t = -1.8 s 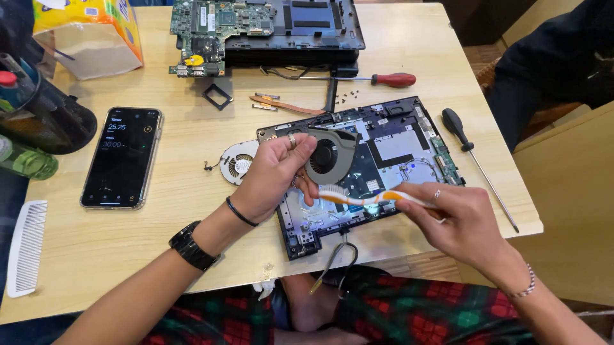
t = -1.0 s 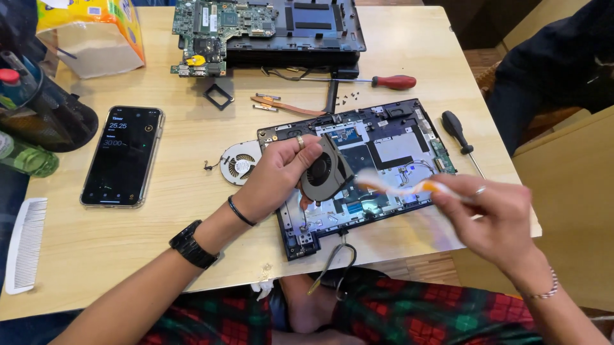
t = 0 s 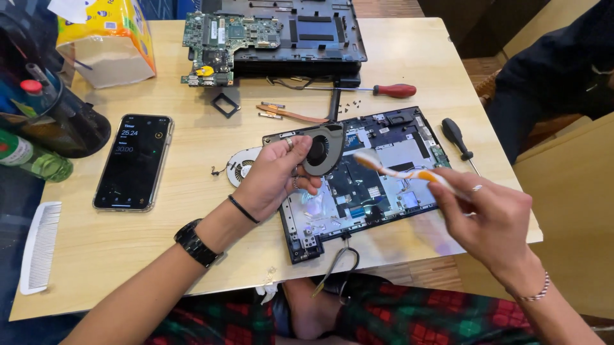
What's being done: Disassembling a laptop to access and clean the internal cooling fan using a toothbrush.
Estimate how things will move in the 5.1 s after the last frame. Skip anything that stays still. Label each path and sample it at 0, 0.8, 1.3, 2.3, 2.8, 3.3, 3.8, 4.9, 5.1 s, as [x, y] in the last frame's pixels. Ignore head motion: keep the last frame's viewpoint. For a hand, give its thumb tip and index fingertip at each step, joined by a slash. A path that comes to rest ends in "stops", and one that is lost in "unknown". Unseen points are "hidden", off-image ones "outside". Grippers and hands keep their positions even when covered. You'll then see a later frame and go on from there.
orange and white toothbrush: [416, 174] [438, 196] [437, 203] [390, 185] [399, 180] [396, 179] [395, 184] [398, 185] [393, 189]
laptop cooling fan with black rotor: [322, 150] [340, 166] [363, 168] [347, 176] [341, 177] [340, 180] stops
left hand: [309, 139]/[322, 148] [333, 174]/[329, 154] [336, 176]/[336, 144] [341, 183]/[353, 167] [334, 175]/[344, 155] [336, 174]/[338, 149] stops
right hand: [435, 181]/[428, 172] [397, 200]/[429, 227] [392, 202]/[424, 226] [408, 181]/[400, 205] [415, 183]/[410, 202] [409, 182]/[406, 200] [405, 186]/[407, 205] [410, 187]/[409, 201] [405, 190]/[412, 208]

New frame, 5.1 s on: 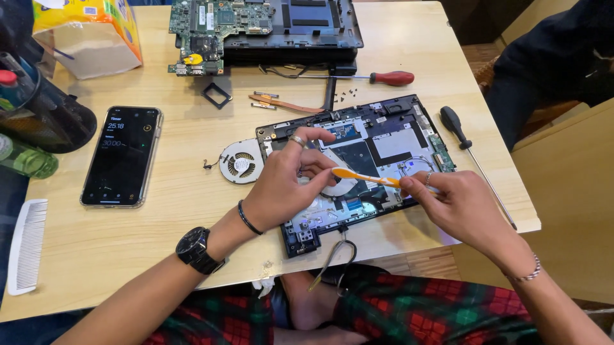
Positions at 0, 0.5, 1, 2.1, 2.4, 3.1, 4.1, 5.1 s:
orange and white toothbrush: [391, 182] [383, 184] [396, 179] [378, 183] [382, 182] [391, 179] [395, 185] [384, 181]
left hand: [332, 171]/[333, 144] [329, 176]/[334, 140] [331, 174]/[334, 138] [330, 171]/[329, 136] [328, 169]/[327, 136] [330, 168]/[325, 146] [329, 165]/[321, 147] [328, 171]/[323, 141]
right hand: [404, 183]/[411, 201] [397, 184]/[392, 200] [405, 176]/[413, 203] [394, 182]/[394, 207] [397, 180]/[398, 208] [404, 181]/[401, 206] [407, 181]/[409, 212] [398, 182]/[398, 205]

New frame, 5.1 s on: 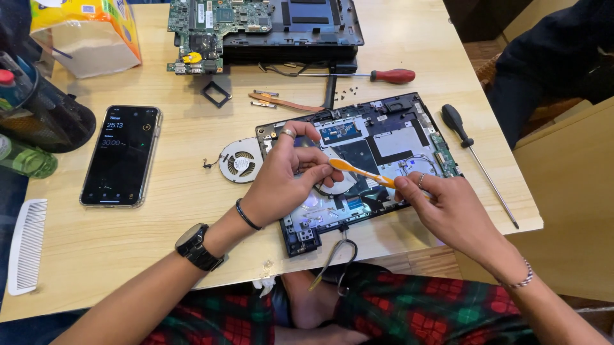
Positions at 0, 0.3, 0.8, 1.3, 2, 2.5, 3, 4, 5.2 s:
orange and white toothbrush: [385, 180] [396, 182] [387, 183] [383, 184] [379, 180] [384, 180] [380, 181] [369, 183] [373, 182]
right hand: [400, 181]/[400, 204] [408, 181]/[411, 209] [400, 183]/[403, 211] [400, 182]/[397, 203] [393, 178]/[390, 202] [400, 177]/[399, 207] [395, 180]/[395, 207] [383, 184]/[383, 203] [387, 183]/[388, 204]

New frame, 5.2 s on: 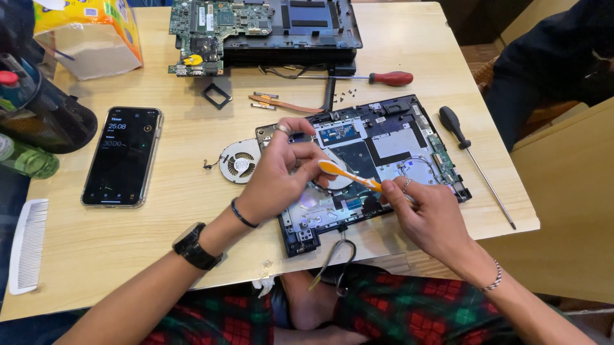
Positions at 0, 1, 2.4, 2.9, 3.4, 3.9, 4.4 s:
orange and white toothbrush: [371, 184] [405, 168] [437, 159] [444, 159] [446, 155] [446, 159] [498, 138]
laptop cooling fan with black rotor: [332, 172] [210, 106] [215, 132] stops
copper heat pipe with black heatsink: [299, 108] [299, 108] [304, 113] [295, 105] [333, 103] [375, 181] [381, 167]
left hand: [324, 165]/[318, 134] [163, 70]/[141, 59] [299, 116]/[297, 110] [295, 109]/[288, 108] [301, 96]/[327, 103] [356, 175]/[374, 177] [377, 161]/[408, 150]
right hand: [386, 185]/[386, 206] [421, 171]/[409, 195] [455, 156]/[439, 184] [464, 158]/[447, 188] [453, 170]/[439, 180] [429, 182]/[436, 185] [450, 165]/[443, 168]

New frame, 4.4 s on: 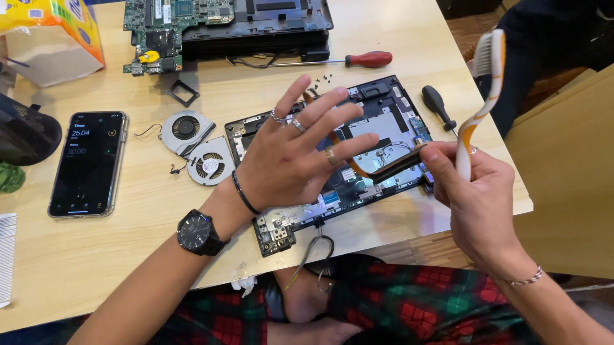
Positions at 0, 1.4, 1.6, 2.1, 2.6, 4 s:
orange and white toothbrush: [477, 117] [422, 137] [440, 130] [440, 135] [433, 141] [432, 128]
copper heat pipe with black heatsink: [347, 158] [320, 144] [320, 143] stops
left hand: [344, 151]/[375, 137] [344, 152]/[355, 146] [342, 150]/[351, 145] stops
right hand: [427, 150]/[421, 154] [433, 138]/[429, 139] [453, 132]/[448, 131] [451, 134]/[443, 138] [448, 140]/[433, 149] [446, 127]/[439, 143]

